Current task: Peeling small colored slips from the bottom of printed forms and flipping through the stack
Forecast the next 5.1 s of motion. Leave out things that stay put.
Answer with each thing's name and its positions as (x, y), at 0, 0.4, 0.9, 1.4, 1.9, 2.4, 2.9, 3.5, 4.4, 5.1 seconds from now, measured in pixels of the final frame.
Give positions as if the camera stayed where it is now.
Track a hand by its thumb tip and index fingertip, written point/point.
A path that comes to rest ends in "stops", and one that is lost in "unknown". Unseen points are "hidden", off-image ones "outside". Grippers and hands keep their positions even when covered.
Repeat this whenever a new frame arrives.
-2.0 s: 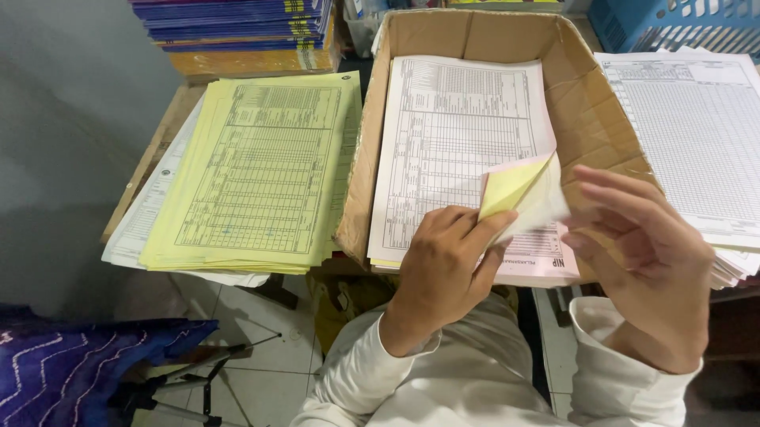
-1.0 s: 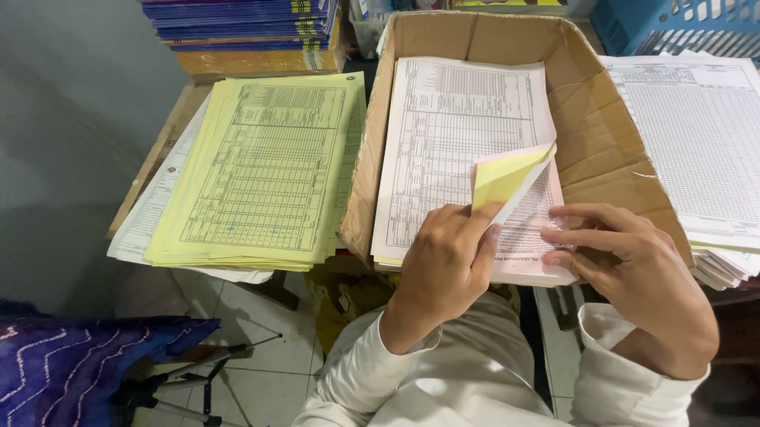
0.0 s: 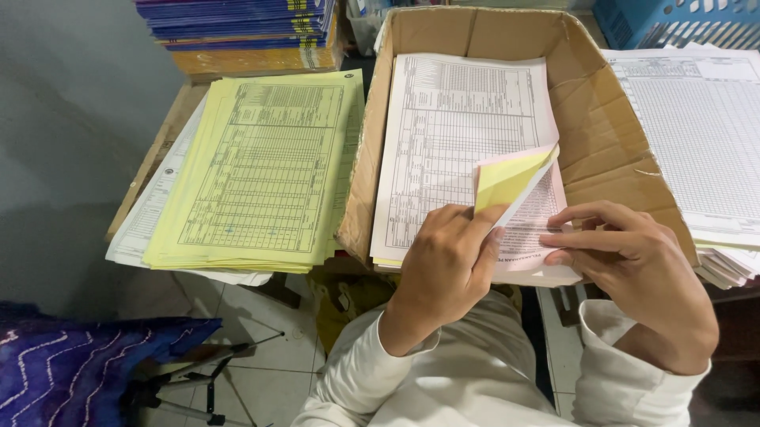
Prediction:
left hand: (497, 233)/(507, 207) (494, 235)/(505, 206) (498, 235)/(509, 208) (496, 231)/(510, 203) (504, 235)/(511, 205) (488, 221)/(491, 171) (495, 248)/(512, 212) (488, 226)/(499, 175) (483, 238)/(510, 211) (508, 242)/(513, 214)
right hand: (563, 254)/(542, 243) (567, 250)/(564, 216) (544, 235)/(576, 195) (562, 225)/(584, 194) (545, 239)/(565, 176) (564, 255)/(586, 195) (572, 220)/(595, 178) (565, 280)/(544, 228) (563, 249)/(543, 235) (558, 254)/(563, 225)

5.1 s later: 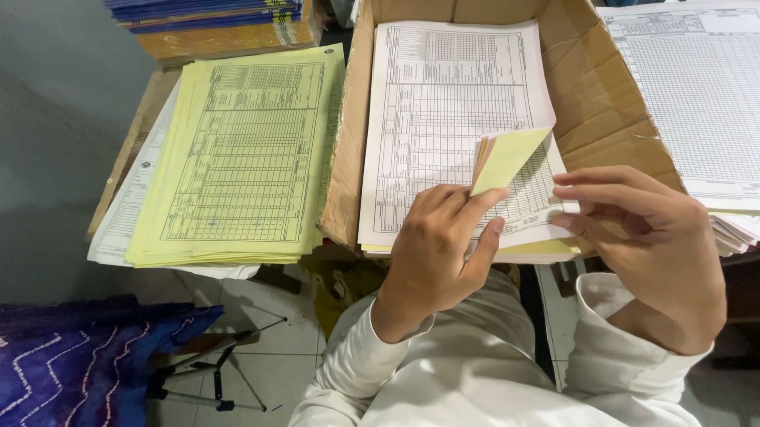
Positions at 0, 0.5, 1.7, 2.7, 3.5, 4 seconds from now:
left hand: (500, 222)/(505, 192) (510, 238)/(508, 198) (476, 220)/(498, 183) (510, 249)/(500, 202) (475, 210)/(482, 163) (467, 221)/(495, 186)
right hand: (553, 231)/(558, 200) (545, 218)/(575, 190) (567, 209)/(599, 160) (546, 200)/(549, 191) (550, 248)/(541, 199) (552, 229)/(543, 213)

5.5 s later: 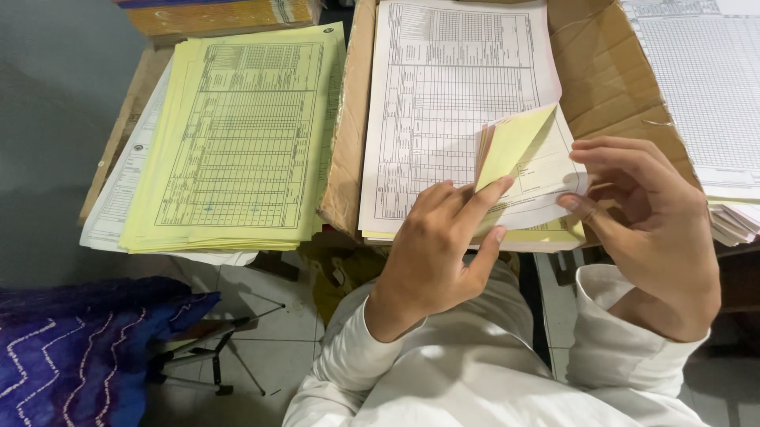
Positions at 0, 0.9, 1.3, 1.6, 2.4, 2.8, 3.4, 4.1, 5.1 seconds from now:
left hand: (503, 230)/(511, 177) (478, 209)/(494, 188) (466, 186)/(466, 156) (477, 212)/(505, 193) (483, 196)/(481, 188) (466, 203)/(492, 173) (493, 222)/(501, 186) (474, 208)/(505, 174) (510, 235)/(510, 194)
right hand: (564, 203)/(577, 158) (551, 215)/(585, 165) (556, 224)/(568, 185) (555, 216)/(577, 184) (557, 235)/(545, 190) (550, 219)/(547, 198) (566, 184)/(598, 158) (561, 229)/(544, 199) (557, 207)/(542, 195)

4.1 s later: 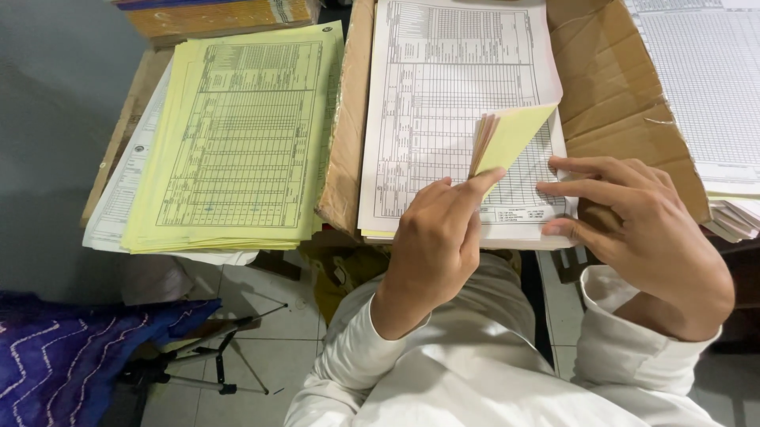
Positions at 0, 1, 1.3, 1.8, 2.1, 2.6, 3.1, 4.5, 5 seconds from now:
left hand: (470, 204)/(500, 170) (506, 231)/(505, 190) (508, 232)/(505, 191) (509, 227)/(499, 214) (500, 220)/(496, 211) (508, 220)/(490, 208) (491, 217)/(510, 189) (489, 207)/(498, 182) (471, 191)/(476, 144)
right hand: (558, 225)/(541, 195) (554, 203)/(538, 191) (551, 202)/(543, 189) (553, 196)/(554, 187) (556, 223)/(566, 183) (560, 199)/(568, 193) (577, 207)/(561, 200) (599, 176)/(636, 143) (550, 234)/(539, 188)

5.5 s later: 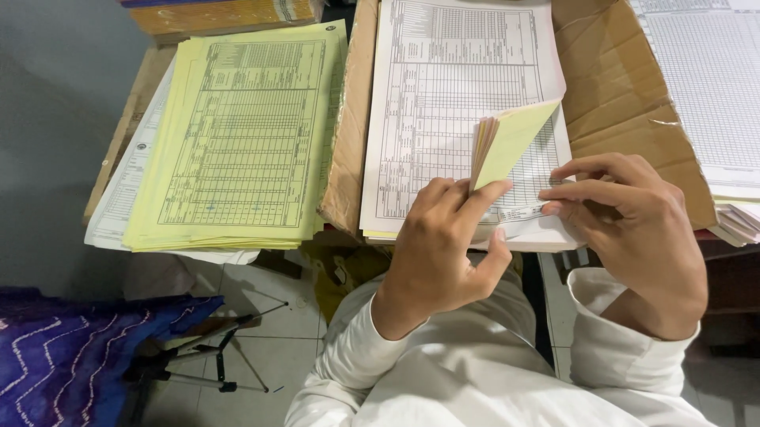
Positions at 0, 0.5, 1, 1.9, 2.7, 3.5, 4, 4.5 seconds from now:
left hand: (500, 231)/(508, 183) (519, 234)/(511, 192) (514, 235)/(511, 190) (470, 199)/(500, 184) (496, 227)/(502, 196) (482, 201)/(500, 176) (497, 220)/(504, 195) (487, 199)/(505, 180)
right hand: (558, 207)/(545, 197) (563, 198)/(561, 186) (563, 214)/(625, 140) (579, 236)/(659, 121) (575, 218)/(583, 154) (564, 205)/(579, 226) (561, 209)/(575, 233) (572, 207)/(570, 196)

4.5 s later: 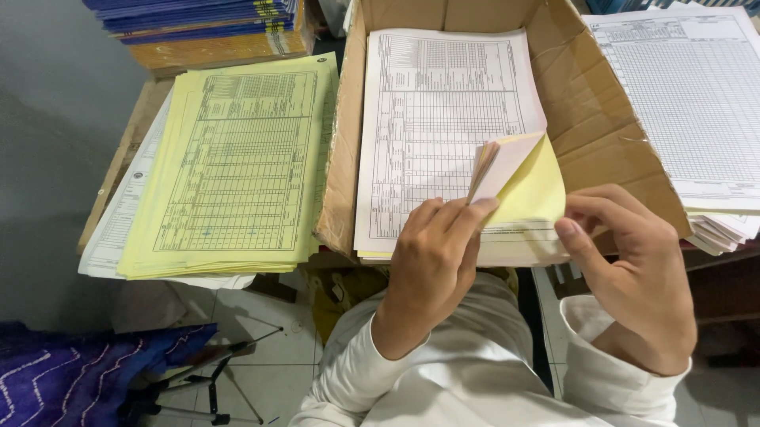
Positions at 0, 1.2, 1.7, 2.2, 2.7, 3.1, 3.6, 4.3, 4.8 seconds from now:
left hand: (476, 219)/(492, 201) (485, 250)/(496, 194) (494, 243)/(499, 196) (470, 215)/(485, 181) (514, 255)/(495, 206) (474, 215)/(484, 175) (472, 232)/(494, 204) (475, 222)/(488, 194) (466, 216)/(488, 196)
right hand: (557, 225)/(554, 214) (549, 234)/(553, 195) (542, 223)/(566, 180) (551, 258)/(543, 217) (566, 236)/(556, 188) (552, 254)/(540, 207) (545, 237)/(539, 213) (567, 229)/(588, 181) (543, 248)/(537, 212)

